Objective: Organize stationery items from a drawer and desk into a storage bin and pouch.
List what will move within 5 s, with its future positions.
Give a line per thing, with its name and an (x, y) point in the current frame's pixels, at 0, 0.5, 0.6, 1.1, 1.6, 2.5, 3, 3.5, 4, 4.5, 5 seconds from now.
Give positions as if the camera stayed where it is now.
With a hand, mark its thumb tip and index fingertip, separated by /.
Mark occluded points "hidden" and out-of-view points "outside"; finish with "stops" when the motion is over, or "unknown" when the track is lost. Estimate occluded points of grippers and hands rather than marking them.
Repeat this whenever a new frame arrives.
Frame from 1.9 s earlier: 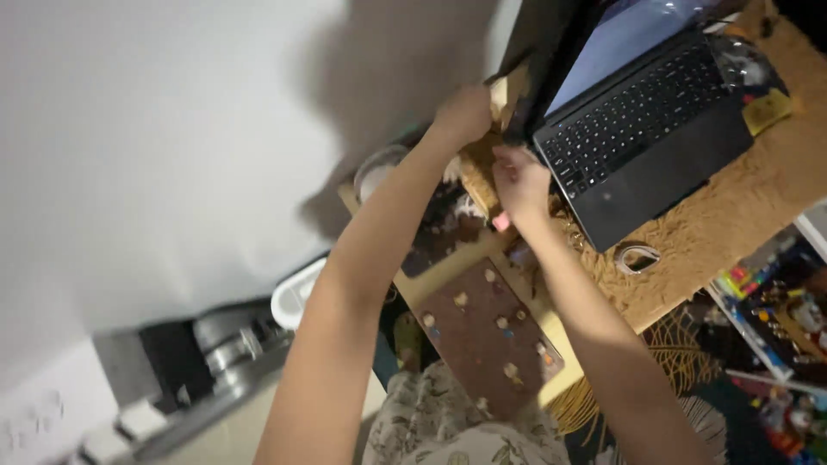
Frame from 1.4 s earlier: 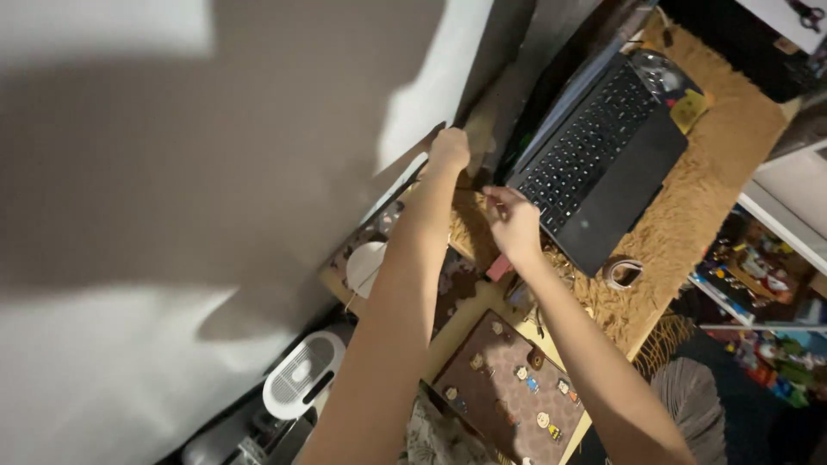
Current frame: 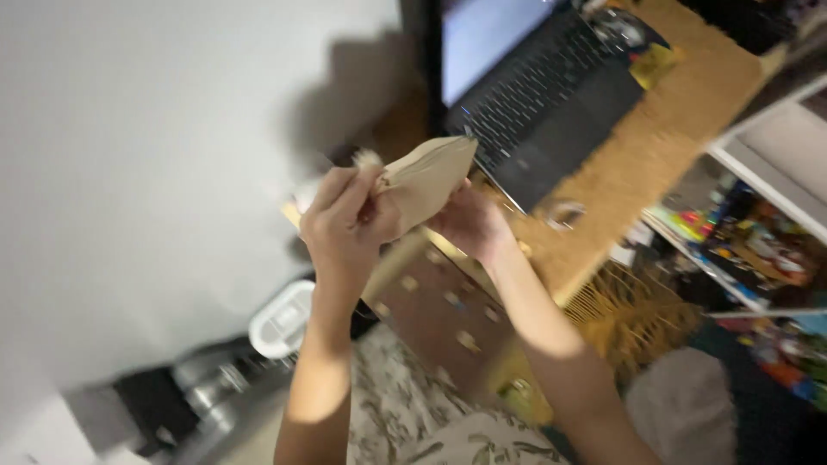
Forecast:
cream zippered pouch: (424, 181) (635, 280) (656, 267) (670, 161) (638, 134) (633, 145) (645, 140) (626, 146) (646, 139) (652, 134) (652, 134)
pale pink wristwatch: (563, 214) (563, 214) (563, 214) (563, 214) (563, 214) (563, 214) (563, 214) (563, 214) (563, 214) (563, 214) (540, 215)
left hand: (379, 193)/(376, 167) (601, 295)/(600, 273) (625, 278)/(625, 254) (632, 183)/(630, 161) (635, 149)/(624, 129) (627, 147)/(625, 136) (648, 159)/(643, 138) (642, 148)/(635, 135) (608, 142)/(587, 148) (554, 231)/(534, 224) (538, 231)/(531, 226)
right hand: (457, 188)/(439, 172) (669, 266)/(643, 253) (692, 254)/(665, 243) (711, 138)/(695, 130) (648, 123)/(653, 100) (646, 122)/(640, 117) (665, 107)/(663, 101) (646, 116)/(628, 107) (666, 120)/(660, 99) (600, 198)/(588, 194) (585, 204)/(560, 185)

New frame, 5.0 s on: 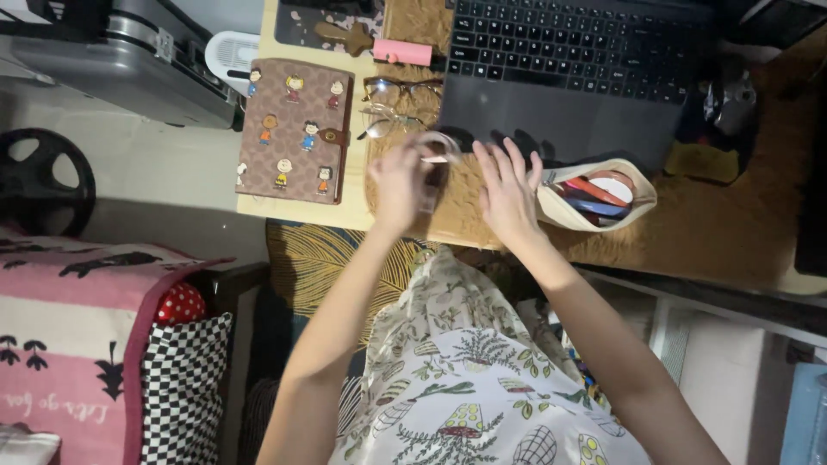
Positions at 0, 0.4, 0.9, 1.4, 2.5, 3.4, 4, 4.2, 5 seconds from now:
cream zippered pouch: (596, 195) (596, 195) (596, 195) (598, 190) (576, 196) (576, 197) (576, 197) (576, 197) (607, 210)
pale pink wristwatch: (437, 150) (318, 44) (300, 26) (293, 16) hidden hidden hidden hidden hidden
blue pen: (596, 207) (596, 207) (596, 207) (596, 207) (502, 146) (482, 179) (470, 200) stops
red pen: (596, 191) (596, 191) (596, 191) (596, 191) (596, 191) (619, 166) (441, 172) (442, 191) (468, 201)
bright pink tube: hidden hidden hidden hidden hidden (584, 185) (584, 185) (573, 184) (627, 204)
left hand: (427, 166)/(425, 155) (311, 58)/(310, 42) (289, 42)/(291, 27) (385, 101)/(378, 71) (524, 167)/(517, 156) (487, 197)/(486, 179) (432, 196)/(425, 190) (434, 216)/(427, 215) (594, 219)/(604, 186)
right hand: (484, 189)/(479, 146) (455, 162)/(447, 144) (453, 166)/(446, 153) (555, 177)/(553, 159) (642, 199)/(636, 185) (608, 182)/(611, 168) (597, 185)/(600, 173) (580, 199)/(577, 180) (610, 206)/(605, 185)

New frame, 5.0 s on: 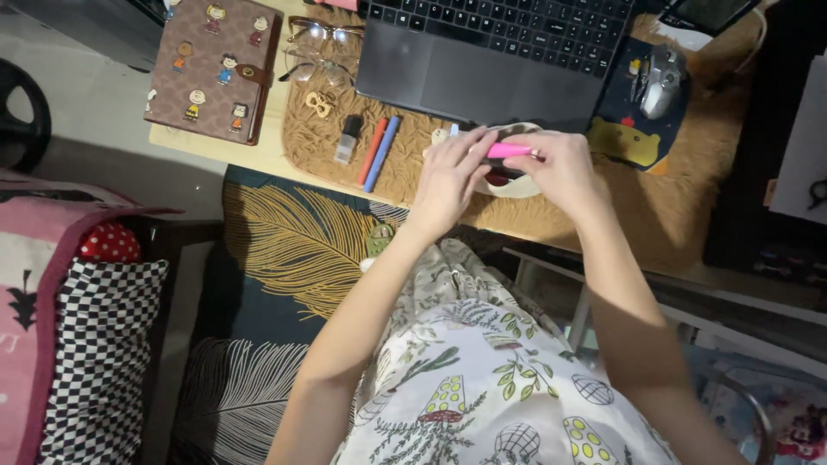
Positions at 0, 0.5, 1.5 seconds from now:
cream zippered pouch: (504, 164) (495, 161) (538, 172)
bright pink tube: (509, 151) (395, 160) (397, 162)
round white-faced compact: (522, 155) (522, 155) (569, 149)
left hand: (486, 170)/(493, 133) (397, 170)/(387, 156) (498, 172)/(509, 136)
right hand: (508, 161)/(505, 139) (539, 154)/(538, 142) (573, 160)/(589, 139)

